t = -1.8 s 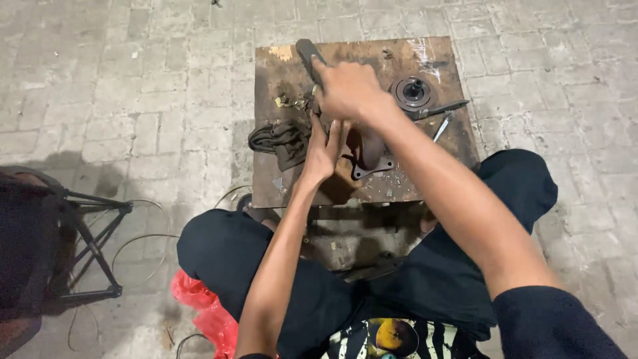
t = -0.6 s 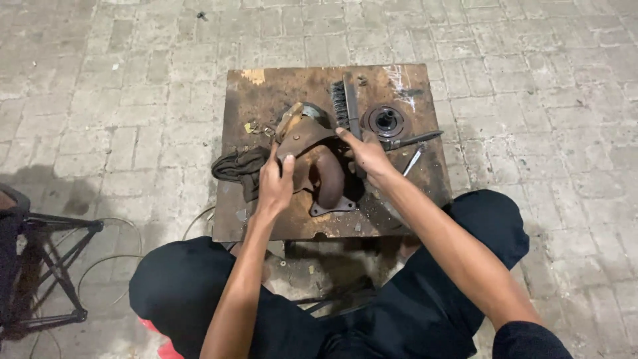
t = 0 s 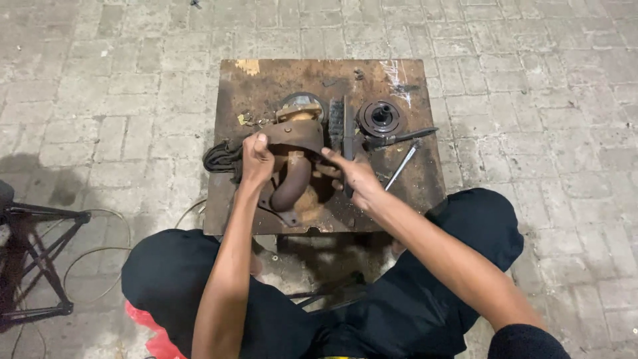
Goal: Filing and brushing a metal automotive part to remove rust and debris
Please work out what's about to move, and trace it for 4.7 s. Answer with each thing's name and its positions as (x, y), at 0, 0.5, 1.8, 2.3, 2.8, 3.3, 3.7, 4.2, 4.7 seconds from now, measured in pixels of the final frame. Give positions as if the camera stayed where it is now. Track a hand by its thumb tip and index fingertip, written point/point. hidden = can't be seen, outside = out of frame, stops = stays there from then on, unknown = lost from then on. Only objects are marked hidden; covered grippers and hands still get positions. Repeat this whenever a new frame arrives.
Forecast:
dark wire brush: (345, 143) (341, 139) (309, 118) (323, 112) (304, 115) (338, 79) (336, 105) (329, 93) (292, 112)
left hand: (257, 138)/(273, 145) (260, 132)/(260, 129) (292, 154)/(260, 132) (263, 139)/(259, 133) (260, 138)/(255, 131) (264, 134)/(258, 129) (277, 134)/(256, 129) (262, 138)/(254, 131) (264, 138)/(257, 131)
right hand: (332, 154)/(344, 158) (323, 145)/(348, 150) (315, 93)/(326, 104) (327, 85)/(335, 89) (301, 94)/(313, 103) (341, 82)/(335, 74) (336, 111)/(335, 94) (331, 83)/(330, 83) (285, 100)/(303, 103)

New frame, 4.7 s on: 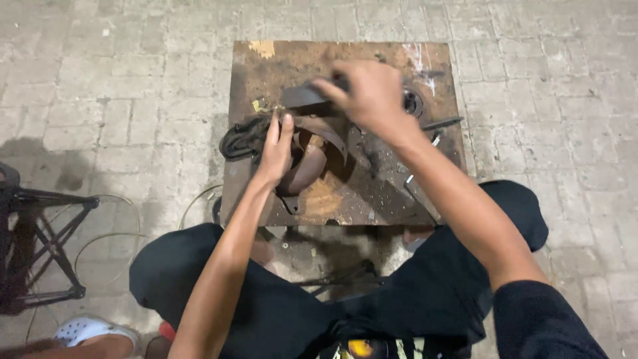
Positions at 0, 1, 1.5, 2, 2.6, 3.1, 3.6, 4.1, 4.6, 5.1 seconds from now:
dark wire brush: (321, 92) (366, 76) (367, 92) (341, 101) (333, 81) (330, 83) (332, 90) (344, 119) (356, 112) (352, 114)
left hand: (287, 120)/(276, 111) (279, 121)/(271, 112) (288, 114)/(273, 108) (295, 110)/(297, 126) (295, 110)/(291, 129) (288, 112)/(290, 130) (308, 120)/(280, 108) (327, 157)/(271, 104) (330, 156)/(277, 104) (328, 157)/(278, 106)
right hand: (315, 79)/(333, 83) (363, 69)/(374, 77) (371, 116)/(361, 75) (355, 132)/(337, 100) (336, 112)/(324, 73) (333, 116)/(322, 75) (337, 125)/(322, 84) (348, 154)/(336, 115) (363, 144)/(353, 98) (361, 145)/(350, 103)

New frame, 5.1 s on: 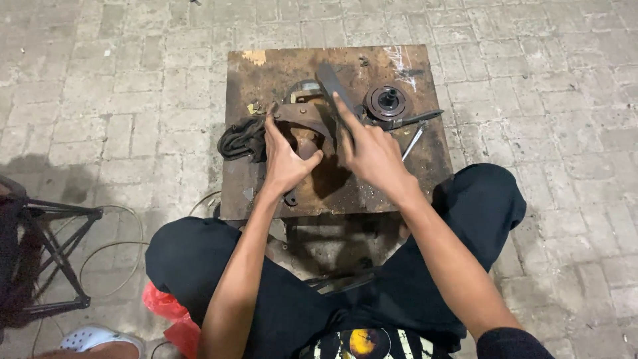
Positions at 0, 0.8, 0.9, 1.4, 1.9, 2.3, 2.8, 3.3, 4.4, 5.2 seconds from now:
dark wire brush: (340, 105) (315, 77) (328, 98) (334, 112) (344, 108) (332, 92) (333, 101) (335, 105) (320, 81) (334, 106)
right hand: (350, 133)/(338, 96) (322, 104)/(316, 66) (338, 129)/(329, 88) (344, 139)/(337, 99) (348, 132)/(341, 94) (337, 119)/(326, 78) (343, 128)/(331, 89) (346, 134)/(335, 91) (331, 101)/(319, 71) (341, 131)/(333, 98)

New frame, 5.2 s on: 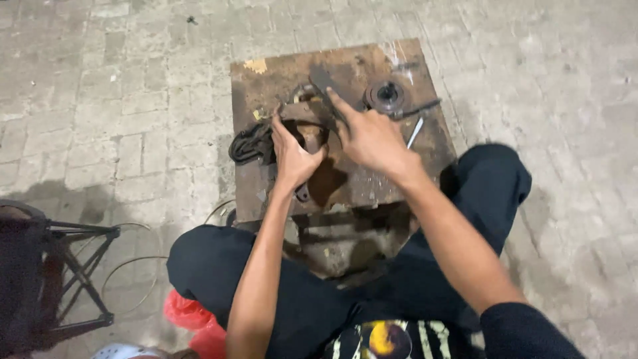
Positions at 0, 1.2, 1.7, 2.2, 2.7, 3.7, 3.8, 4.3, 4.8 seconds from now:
dark wire brush: (335, 104) (323, 76) (321, 75) (328, 72) (320, 76) (331, 73) (339, 93) (336, 98) (331, 96)
right hand: (344, 127)/(333, 97) (331, 96)/(321, 67) (331, 94)/(320, 63) (333, 92)/(328, 54) (327, 94)/(319, 60) (338, 94)/(328, 64) (344, 117)/(335, 85) (346, 125)/(338, 85) (341, 125)/(332, 84)

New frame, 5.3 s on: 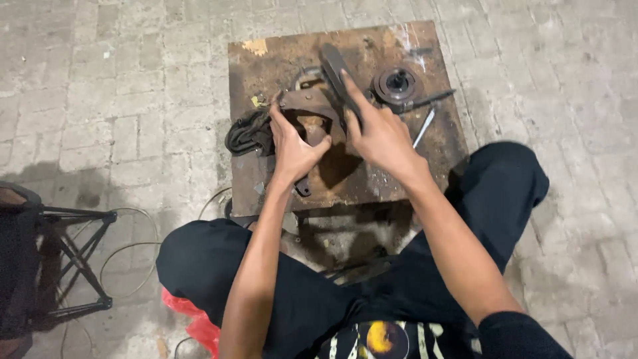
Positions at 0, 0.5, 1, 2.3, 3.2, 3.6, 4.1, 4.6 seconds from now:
dark wire brush: (345, 86) (346, 89) (337, 86) (325, 83) (323, 59) (315, 61) (313, 64) (321, 62)
left hand: (331, 139)/(280, 99) (324, 139)/(278, 98) (321, 140)/(272, 103) (328, 140)/(275, 98) (323, 141)/(273, 101) (325, 142)/(271, 108) (329, 139)/(274, 99) (325, 141)/(279, 98)
right hand: (355, 119)/(343, 78) (355, 121)/(346, 77) (347, 124)/(339, 77) (330, 113)/(319, 74) (329, 90)/(326, 47) (322, 87)/(318, 45) (322, 95)/(310, 55) (329, 87)/(323, 46)

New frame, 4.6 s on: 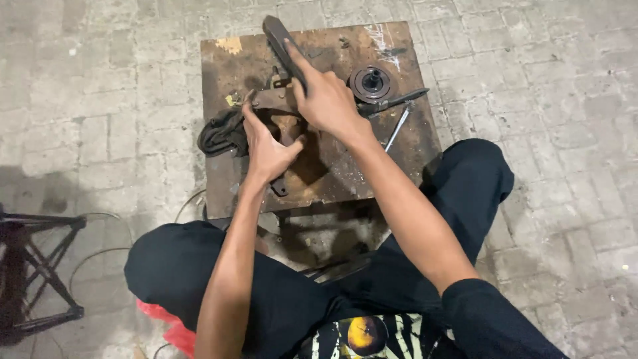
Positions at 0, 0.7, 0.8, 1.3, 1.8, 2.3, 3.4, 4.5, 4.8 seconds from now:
dark wire brush: (290, 57) (307, 88) (307, 87) (299, 83) (297, 84) (314, 73) (300, 81) (301, 60) (306, 81)
rusty exhaust manifold part: (282, 123) (284, 122) (282, 125) (282, 126) (284, 123) (290, 138) (286, 125) (288, 132) (287, 131)
left hand: (301, 137)/(251, 96) (300, 135)/(249, 94) (300, 137)/(253, 98) (303, 137)/(249, 99) (309, 134)/(255, 95) (316, 148)/(259, 112) (308, 137)/(256, 100) stops
right hand: (300, 83)/(291, 40) (320, 123)/(311, 76) (317, 116)/(309, 72) (314, 117)/(303, 72) (307, 120)/(293, 77) (318, 95)/(310, 66) (308, 110)/(296, 75) (310, 82)/(305, 56) (311, 110)/(302, 72)

